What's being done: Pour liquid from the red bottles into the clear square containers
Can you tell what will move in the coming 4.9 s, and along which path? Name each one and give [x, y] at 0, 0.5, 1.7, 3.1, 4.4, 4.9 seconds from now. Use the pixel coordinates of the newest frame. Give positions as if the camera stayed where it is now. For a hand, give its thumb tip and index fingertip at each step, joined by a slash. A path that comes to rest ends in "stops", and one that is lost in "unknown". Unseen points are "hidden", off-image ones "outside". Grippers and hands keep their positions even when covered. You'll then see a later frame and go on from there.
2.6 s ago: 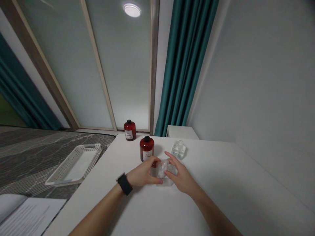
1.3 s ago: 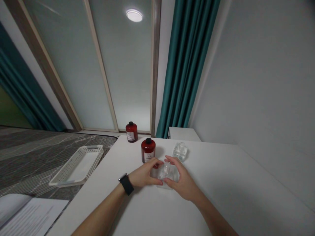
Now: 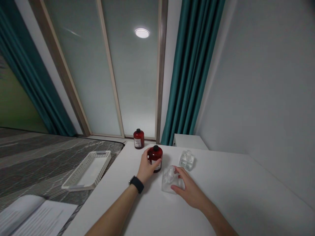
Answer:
red bottle with white label: [155, 159] [153, 161] [123, 151] stops
red bottle with white label: [139, 139] [139, 139] [139, 139] [150, 148] [171, 176] [171, 176]
clear square container: [171, 180] [171, 180] [138, 162] stops
black bottle cap: [138, 130] [138, 130] [138, 130] [151, 138] [173, 165] [174, 165]
left hand: [159, 159]/[152, 148] [156, 161]/[152, 149] [125, 149]/[118, 143] [128, 160]/[128, 152] [172, 179]/[170, 160] [174, 180]/[170, 163]
right hand: [174, 186]/[172, 167] [173, 185]/[171, 169] [136, 165]/[137, 151] [147, 150]/[154, 140] [171, 186]/[172, 163] [183, 168]/[180, 162]

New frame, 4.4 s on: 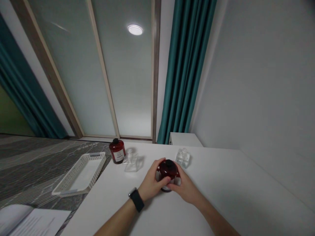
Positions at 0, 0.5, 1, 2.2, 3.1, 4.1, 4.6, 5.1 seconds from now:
red bottle with white label: [167, 174] [168, 174] [170, 173] [171, 177] stops
black bottle cap: [169, 164] [170, 164] [176, 168] [178, 170] [174, 168] [173, 167] stops
left hand: [168, 177]/[166, 159] [171, 178]/[166, 161] [176, 180]/[170, 163] [177, 185]/[170, 167] [175, 186]/[170, 165] [169, 181]/[170, 162] [171, 179]/[174, 165] [169, 177]/[173, 167]
right hand: [168, 184]/[168, 162] [179, 166]/[176, 160] [174, 168]/[176, 160] [176, 171]/[177, 165] [184, 169]/[179, 161] [177, 173]/[173, 161] stops

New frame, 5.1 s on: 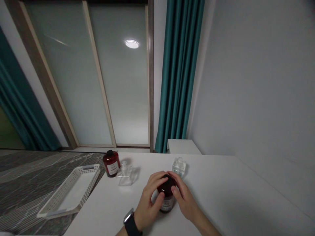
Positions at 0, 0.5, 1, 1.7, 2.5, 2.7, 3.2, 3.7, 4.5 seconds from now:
red bottle with white label: [166, 194] [165, 194] [165, 195] [165, 195] [165, 194] [165, 191] [159, 172] [158, 167] [158, 167]
clear square container: [179, 167] [179, 167] [179, 167] [179, 167] [179, 167] [180, 168] [177, 184] [168, 193] [161, 198]
black bottle cap: [167, 178] [166, 179] [166, 179] [146, 178] stops
clear pump top with tube: [180, 161] [180, 161] [180, 161] [180, 161] [180, 161] [180, 161] [177, 177] [169, 185] [161, 189]
left hand: [163, 191]/[167, 180] [160, 185]/[164, 179] [163, 180]/[163, 178] [147, 179]/[153, 175] [165, 199]/[161, 172] [163, 195]/[162, 173] [158, 173]/[157, 159] [153, 169]/[152, 158] [163, 194]/[166, 183]
right hand: [171, 186]/[167, 174] [171, 186]/[167, 174] [171, 187]/[168, 174] [171, 187]/[168, 175] [181, 169]/[188, 158] [180, 170]/[186, 158] [178, 190]/[179, 174] [170, 203]/[171, 173] [166, 212]/[167, 173]

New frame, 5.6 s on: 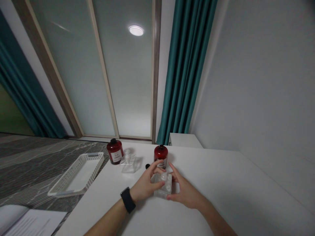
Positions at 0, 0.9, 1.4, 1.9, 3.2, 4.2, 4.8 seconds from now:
clear pump top with tube: [164, 177] [165, 176] [165, 176] [164, 176] [165, 177] [176, 171] [179, 171]
left hand: [166, 183]/[163, 161] [163, 181]/[165, 165] [162, 179]/[165, 164] [158, 178]/[163, 164] [159, 187]/[161, 168] [164, 193]/[164, 176] [164, 193]/[164, 176]
right hand: [167, 200]/[170, 163] [168, 198]/[169, 164] [168, 198]/[170, 163] [168, 198]/[170, 163] [164, 182]/[169, 160] [175, 173]/[175, 166] [177, 172]/[177, 166]

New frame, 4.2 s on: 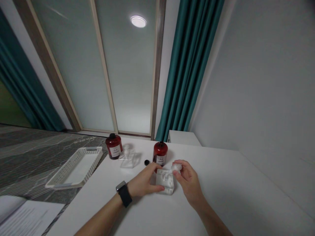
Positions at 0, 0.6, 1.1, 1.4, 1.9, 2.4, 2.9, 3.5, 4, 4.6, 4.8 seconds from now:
clear pump top with tube: [176, 168] [179, 168] [180, 165] [180, 164] [180, 164] [180, 164] [186, 164] [190, 163] stops
right hand: [174, 170]/[174, 163] [177, 169]/[177, 163] [178, 166]/[180, 160] [180, 164]/[181, 159] [181, 163]/[181, 158] [179, 165]/[181, 160] [187, 162]/[187, 163] [187, 163]/[189, 163] [188, 164]/[188, 161] [172, 179]/[169, 167] [167, 189]/[164, 170]

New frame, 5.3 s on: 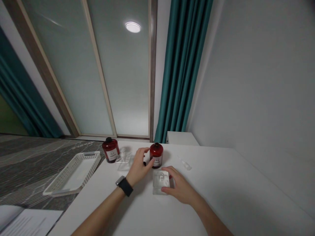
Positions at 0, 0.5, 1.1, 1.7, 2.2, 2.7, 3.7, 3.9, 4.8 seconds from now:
red bottle with white label: [157, 155] [157, 156] [155, 173] [155, 173] [154, 174] [152, 174] [154, 172] [152, 173] [150, 173]
clear square container: [161, 182] [167, 179] [172, 177] [172, 176] [170, 178] [169, 177] [173, 172] [172, 172] [170, 175]
left hand: [153, 158]/[152, 150] [162, 153]/[158, 144] [156, 173]/[159, 156] [160, 179]/[154, 158] [159, 184]/[155, 161] [157, 181]/[155, 161] [157, 182]/[155, 160] [155, 184]/[155, 161] [153, 185]/[154, 161]
right hand: [163, 190]/[160, 171] [170, 185]/[166, 168] [174, 181]/[171, 167] [170, 187]/[171, 166] [167, 189]/[169, 170] [165, 187]/[169, 169] [167, 176]/[174, 159] [167, 177]/[174, 157] [165, 182]/[172, 156]

